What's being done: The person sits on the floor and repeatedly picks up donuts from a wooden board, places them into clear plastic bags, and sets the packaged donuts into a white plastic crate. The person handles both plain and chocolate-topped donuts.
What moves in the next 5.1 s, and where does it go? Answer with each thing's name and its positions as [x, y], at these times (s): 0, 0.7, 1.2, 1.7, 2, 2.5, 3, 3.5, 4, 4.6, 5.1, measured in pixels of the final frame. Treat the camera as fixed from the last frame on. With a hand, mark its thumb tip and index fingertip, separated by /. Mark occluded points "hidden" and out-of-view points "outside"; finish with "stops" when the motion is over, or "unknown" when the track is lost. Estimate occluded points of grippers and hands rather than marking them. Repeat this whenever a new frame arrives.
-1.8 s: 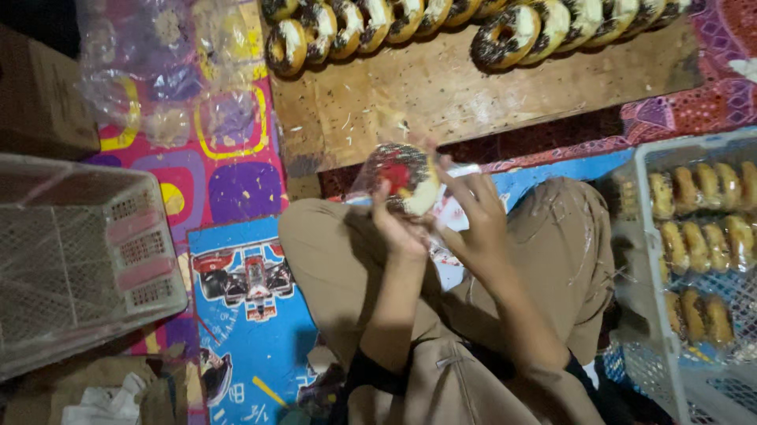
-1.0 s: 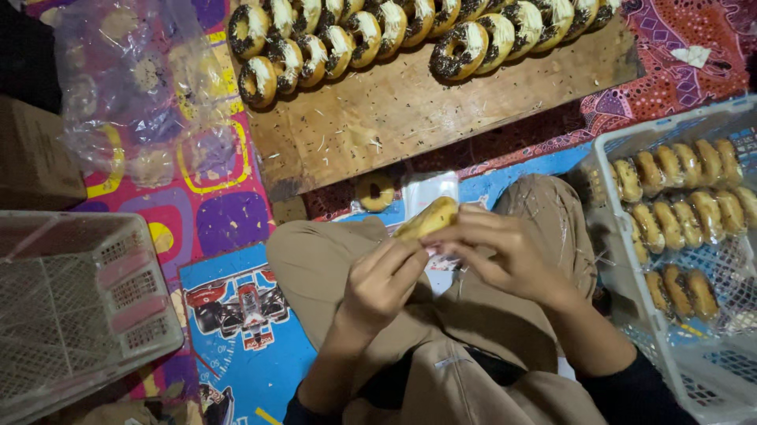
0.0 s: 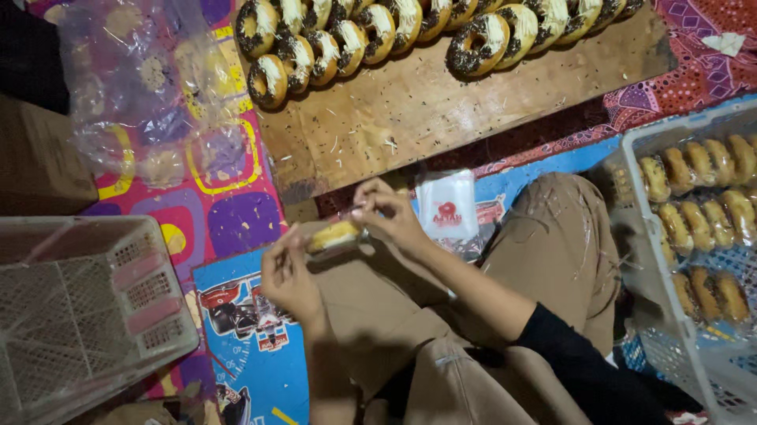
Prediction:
bagged chocolate and cream donut: [334, 236] [387, 192] [395, 188] stops
chocolate and cream donut: [478, 46] [478, 46] [478, 46] [478, 46] [478, 46] [489, 39] [465, 110] [429, 232] [423, 218] [462, 233] [471, 236]
clear plastic bag with red logo: hidden [441, 205] [452, 194] [518, 195] [454, 213] [327, 247] [342, 220] [399, 222] [411, 212] [456, 240] [466, 242]
left hand: [300, 248]/[298, 246] [373, 195]/[364, 205] [439, 200]/[422, 179] [470, 225]/[469, 200] [419, 206]/[438, 173] [300, 245]/[314, 230] [312, 223]/[335, 200] [369, 230]/[383, 191] [404, 227]/[412, 180] [406, 237]/[401, 211] [455, 268]/[453, 261]
right hand: [360, 221]/[369, 224] [458, 193]/[458, 181] [461, 210]/[459, 205] [495, 201]/[501, 159] [445, 244]/[436, 207] [498, 69]/outside [473, 144]/[491, 83] [430, 266]/[453, 216] [438, 247]/[443, 207] [461, 261]/[454, 253] [493, 256]/[482, 245]

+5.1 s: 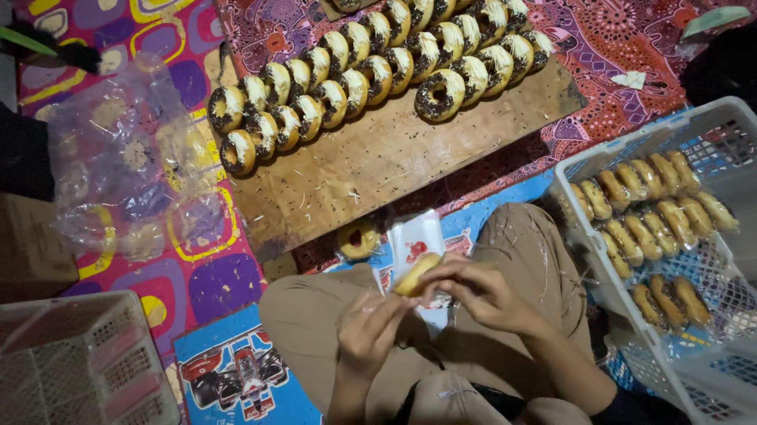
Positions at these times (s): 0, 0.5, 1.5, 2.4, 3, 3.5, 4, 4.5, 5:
chocolate and cream donut: [416, 275] [380, 287] [350, 340] [316, 315] [321, 329] [345, 324] [347, 325] [351, 323] [371, 299]
clear plastic bag with red logo: [410, 281] [380, 293] [348, 346] [316, 319] [321, 332] [345, 327] [347, 329] [350, 328] [371, 302]
left hand: [405, 307]/[400, 301] [387, 311]/[372, 314] [306, 336]/[302, 337] [297, 345]/[294, 347] [308, 357]/[308, 361] [321, 358]/[291, 344] [223, 363]/[225, 352] [274, 343]/[269, 330] [370, 311]/[350, 293]
right hand: [437, 292]/[425, 283] [397, 323]/[397, 309] [386, 341]/[377, 311] [346, 309]/[348, 312] [345, 333]/[349, 309] [345, 327]/[349, 296] [349, 324]/[349, 299] [355, 319]/[356, 296] [388, 283]/[383, 278]

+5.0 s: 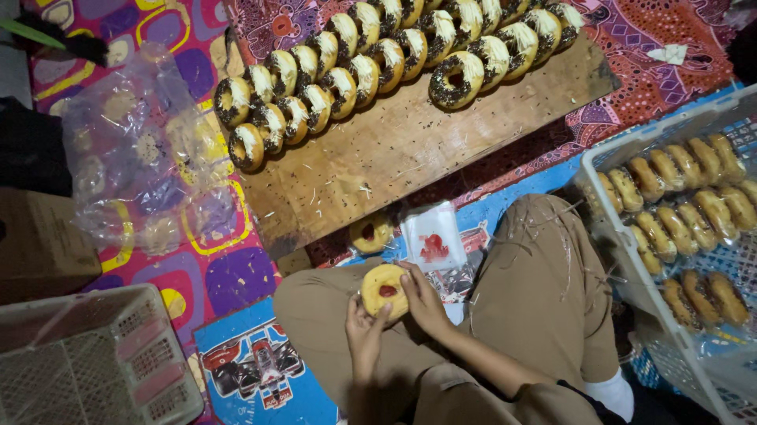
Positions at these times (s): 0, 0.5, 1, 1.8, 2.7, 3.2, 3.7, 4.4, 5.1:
chocolate and cream donut: [386, 292] [372, 229] [375, 231] [367, 239] stops
chocolate and cream donut: [457, 80] [457, 80] [457, 80] [457, 80] [457, 80] [457, 80] [446, 107] [363, 276] [375, 271]
clear plastic bag with red logo: [386, 294] [372, 232] [375, 234] [368, 242] stops
clear plastic bag with red logo: [433, 238] [433, 238] [430, 233] [436, 230] [496, 245] [340, 269] [275, 324] [315, 283] [335, 303]
left hand: [385, 304]/[365, 285] [366, 231]/[362, 228] [366, 229]/[352, 240] [381, 238]/[370, 227] [505, 292]/[515, 272] [315, 269]/[326, 258] [258, 329]/[282, 305] [290, 286]/[315, 232] [379, 273]/[370, 244]
right hand: [403, 276]/[398, 270] [445, 213]/[444, 206] [445, 219]/[444, 214] [445, 229]/[449, 228] [464, 263]/[462, 229] [441, 213]/[430, 183] [459, 132]/[462, 81] [374, 304]/[382, 253] [402, 278]/[397, 264]

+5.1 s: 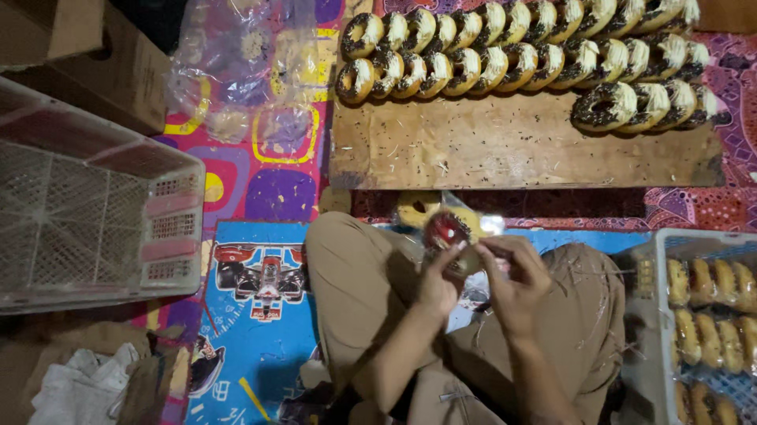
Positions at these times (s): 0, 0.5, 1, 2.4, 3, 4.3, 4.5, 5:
chocolate and cream donut: [418, 209] [418, 209] [418, 209] [418, 209] [418, 209] hidden hidden outside
chocolate and cream donut: [453, 240] [501, 275] [470, 263] [452, 297] [370, 295] [427, 245] [439, 259] outside
clear plastic bag with red logo: [418, 211] [418, 211] [418, 211] [418, 211] [418, 211] hidden hidden outside
clear plastic bag with red logo: [450, 234] [493, 281] [463, 272] [451, 297] [364, 297] [424, 247] [438, 259] outside
left hand: [446, 246]/[445, 219] [484, 291]/[476, 283] [457, 289]/[458, 283] [423, 302]/[420, 302] [321, 275]/[318, 278] [419, 220]/[416, 220] [438, 238]/[444, 240] [604, 327]/[598, 312]
right hand: [481, 254]/[483, 240] [524, 294]/[520, 268] [463, 297]/[473, 284] [462, 301]/[459, 275] [541, 262]/[550, 220] [430, 230]/[441, 231] [436, 258]/[468, 242] outside

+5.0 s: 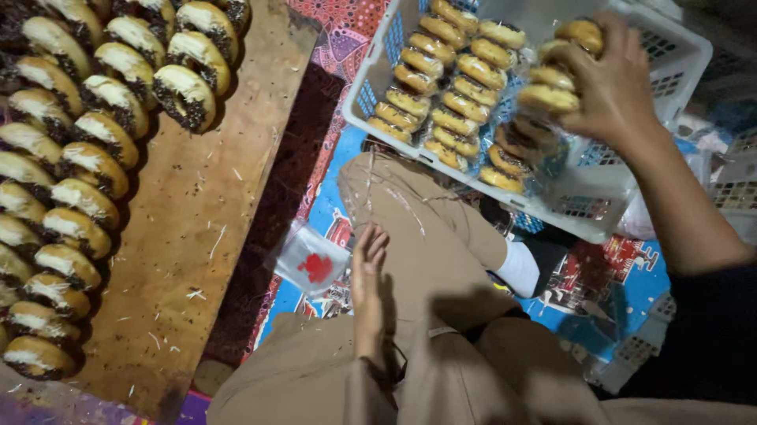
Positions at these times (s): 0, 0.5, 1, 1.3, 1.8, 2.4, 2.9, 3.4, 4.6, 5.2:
bagged chocolate and cream donut: [561, 56] [528, 72] [536, 64] [536, 64] hidden hidden hidden hidden hidden hidden
bagged golden donut: [580, 37] [541, 56] [546, 47] [546, 47] hidden hidden hidden hidden hidden hidden
chocolate and cream donut: [551, 79] [522, 89] [529, 80] [529, 80] hidden hidden hidden hidden hidden hidden
chocolate and cream donut: [548, 100] [519, 106] [523, 99] [523, 99] hidden hidden hidden hidden hidden hidden
chocolate and cream donut: [184, 98] [184, 98] [184, 98] [184, 98] [184, 98] [184, 98] [188, 112] [200, 280] outside outside
clear plastic bag with red logo: [551, 79] [522, 89] [529, 80] [529, 80] hidden hidden hidden hidden hidden hidden
clear plastic bag with red logo: [548, 100] [519, 106] [523, 99] [523, 99] hidden hidden hidden hidden hidden hidden
clear plastic bag with red logo: [311, 261] [311, 261] [311, 261] [311, 261] [308, 271] [291, 251] [177, 376] [164, 332] [280, 410] outside
left hand: [370, 268]/[370, 231] [268, 334]/[291, 307] [262, 361]/[282, 332] [267, 363]/[289, 334] [304, 382]/[303, 370] [318, 287]/[303, 271] [140, 392]/[132, 393] [133, 369]/[142, 343] [265, 409]/[248, 409] outside
right hand: [542, 133]/[542, 66] [504, 98]/[538, 55] [534, 123]/[531, 123] [521, 124]/[530, 109] [301, 259]/[294, 254] [304, 279]/[285, 253] [237, 125]/[181, 81] [237, 280]/[201, 234] [240, 416]/[220, 405] [306, 245]/[307, 211]

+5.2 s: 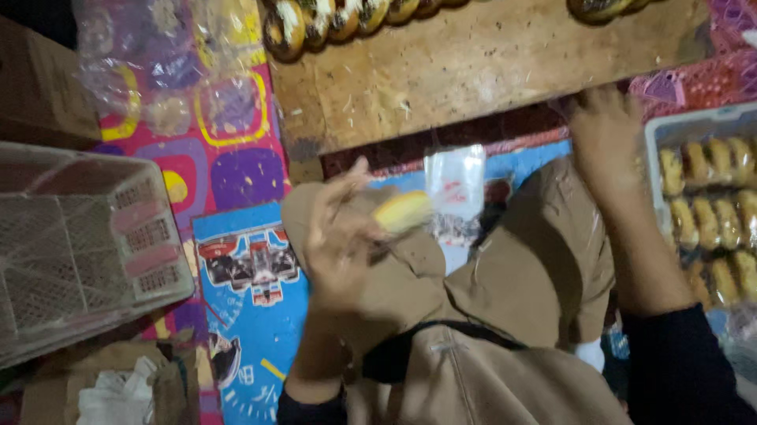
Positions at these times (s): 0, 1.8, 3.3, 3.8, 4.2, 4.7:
chocolate and cream donut: [402, 214] [389, 172] hidden hidden hidden hidden
chocolate and cream donut: [601, 6] [601, 6] [601, 6] [552, 52] [439, 154] [385, 152]
clear plastic bag with red logo: [400, 217] [389, 174] hidden hidden hidden hidden
clear plastic bag with red logo: [455, 184] [455, 184] [407, 160] [373, 129] [404, 156] [375, 151]
left hand: [376, 221]/[375, 222] [387, 185]/[371, 170] [391, 135]/[395, 133] [337, 125]/[362, 112] [368, 160]/[385, 118] [391, 164]/[411, 119]

